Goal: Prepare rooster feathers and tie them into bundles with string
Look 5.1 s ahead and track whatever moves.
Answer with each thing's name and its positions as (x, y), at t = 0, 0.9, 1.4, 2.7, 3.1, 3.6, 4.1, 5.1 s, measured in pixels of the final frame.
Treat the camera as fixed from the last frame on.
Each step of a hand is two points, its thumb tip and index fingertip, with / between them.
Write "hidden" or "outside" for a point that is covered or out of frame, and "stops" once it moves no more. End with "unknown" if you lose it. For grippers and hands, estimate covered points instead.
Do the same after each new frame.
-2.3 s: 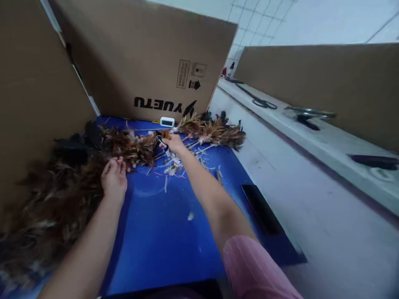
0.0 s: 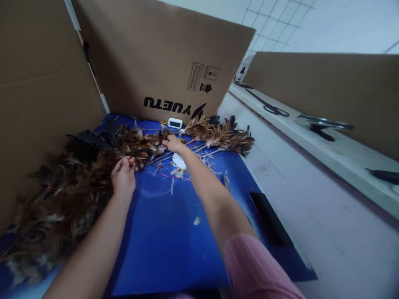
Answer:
bunch of black feathers: (111, 137) (114, 138) (134, 138) (173, 157) (175, 156) (169, 153) (172, 153) (194, 170)
single brown feather: (165, 136) (165, 138) (166, 143) (182, 179) (194, 175) (190, 175) (188, 177) hidden
left hand: (128, 156)/(127, 159) (129, 156)/(129, 159) (147, 161)/(145, 162) (173, 181)/(171, 181) (175, 181)/(174, 183) (172, 179)/(170, 180) (175, 180)/(172, 181) (181, 188)/(183, 193)
right hand: (162, 142)/(161, 144) (168, 139)/(164, 133) (165, 141)/(159, 132) (176, 184)/(177, 176) (189, 176)/(188, 183) (188, 177)/(188, 175) stops

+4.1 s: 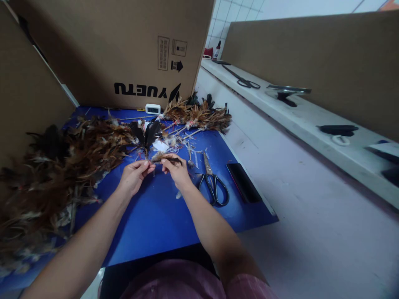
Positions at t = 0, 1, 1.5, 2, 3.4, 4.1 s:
bunch of black feathers: (145, 137) (169, 150) (175, 158) (151, 136) (134, 132) (135, 130)
left hand: (152, 162)/(150, 164) (157, 168)/(160, 172) (156, 175)/(162, 177) (142, 163)/(148, 167) (143, 150)/(144, 152) (143, 148)/(146, 152)
right hand: (163, 159)/(163, 158) (163, 158)/(165, 158) (123, 163)/(121, 159) (149, 174)/(144, 174) (161, 123)/(159, 117) (152, 108)/(151, 112)

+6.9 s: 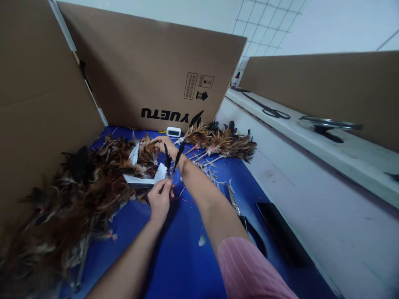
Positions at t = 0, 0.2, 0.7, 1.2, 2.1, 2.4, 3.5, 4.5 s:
bunch of black feathers: (173, 160) (176, 162) (175, 160) (167, 157) (208, 185) (211, 194) (187, 170) (185, 168)
left hand: (171, 180)/(174, 185) (172, 182)/(175, 186) (171, 182)/(174, 186) (171, 180)/(173, 182) (199, 210)/(198, 215) (201, 216)/(199, 222) (188, 197)/(189, 203) (187, 194)/(188, 200)

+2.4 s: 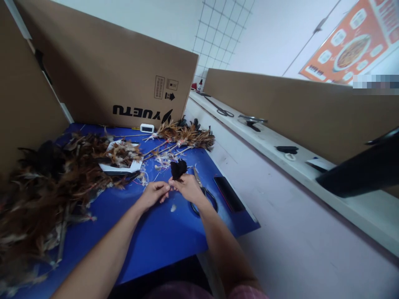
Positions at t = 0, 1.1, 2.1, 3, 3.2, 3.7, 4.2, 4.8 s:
bunch of black feathers: (178, 170) (160, 155) (158, 154) (164, 157) (166, 158) (162, 158) (166, 158) (154, 155)
piece of pale string: hidden hidden hidden (172, 177) (171, 177) (172, 176) (168, 178) (164, 180)
left hand: (171, 187)/(171, 194) (161, 177)/(162, 182) (160, 174)/(162, 180) (166, 178)/(165, 184) (166, 179)/(166, 185) (164, 178)/(164, 184) (166, 180)/(165, 186) (158, 174)/(159, 180)
right hand: (170, 182)/(168, 183) (178, 181)/(176, 180) unknown

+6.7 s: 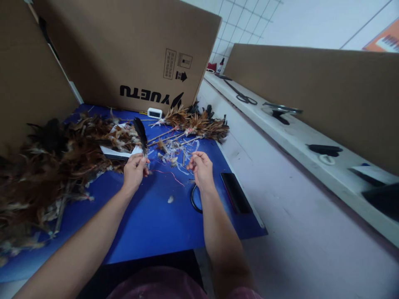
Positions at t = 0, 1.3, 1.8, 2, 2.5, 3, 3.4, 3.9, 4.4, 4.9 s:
bunch of black feathers: hidden (145, 115) (147, 144) (146, 146) (69, 103) (134, 142) (118, 128) (85, 108) (32, 82) (82, 83)
white paper strip: (120, 153) (133, 154) (121, 162) (121, 162) (126, 161) (126, 161) (135, 152) (124, 144) (91, 127) (103, 132)
piece of pale string: (189, 158) (184, 174) (178, 177) (177, 177) (176, 174) (165, 169) (163, 169) (163, 170) (161, 173) (160, 172)
right hand: (193, 155)/(194, 154) (194, 155)/(195, 155) (181, 161)/(180, 161) (180, 162)/(179, 162) (179, 164)/(178, 164) (171, 171)/(170, 171) (172, 171)/(170, 170) (171, 173)/(171, 172) (170, 174)/(168, 176) (169, 175)/(166, 177)

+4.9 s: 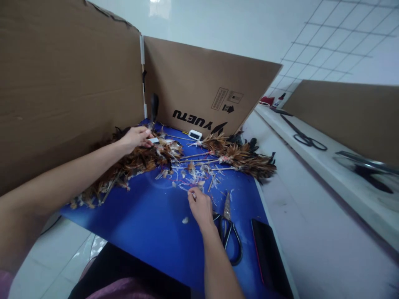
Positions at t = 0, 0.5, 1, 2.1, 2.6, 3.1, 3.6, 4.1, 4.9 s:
bunch of black feathers: (154, 108) (191, 156) (168, 116) (107, 115) (92, 148) (128, 180) (142, 175) (139, 150) hidden
white paper strip: (153, 140) (139, 144) stops
left hand: (153, 133)/(151, 138) (178, 166)/(173, 166) (165, 136)/(163, 140) (109, 141)/(107, 147) (89, 174)/(85, 180) (108, 199)/(105, 208) (122, 192)/(121, 200) (128, 168)/(126, 173) unknown

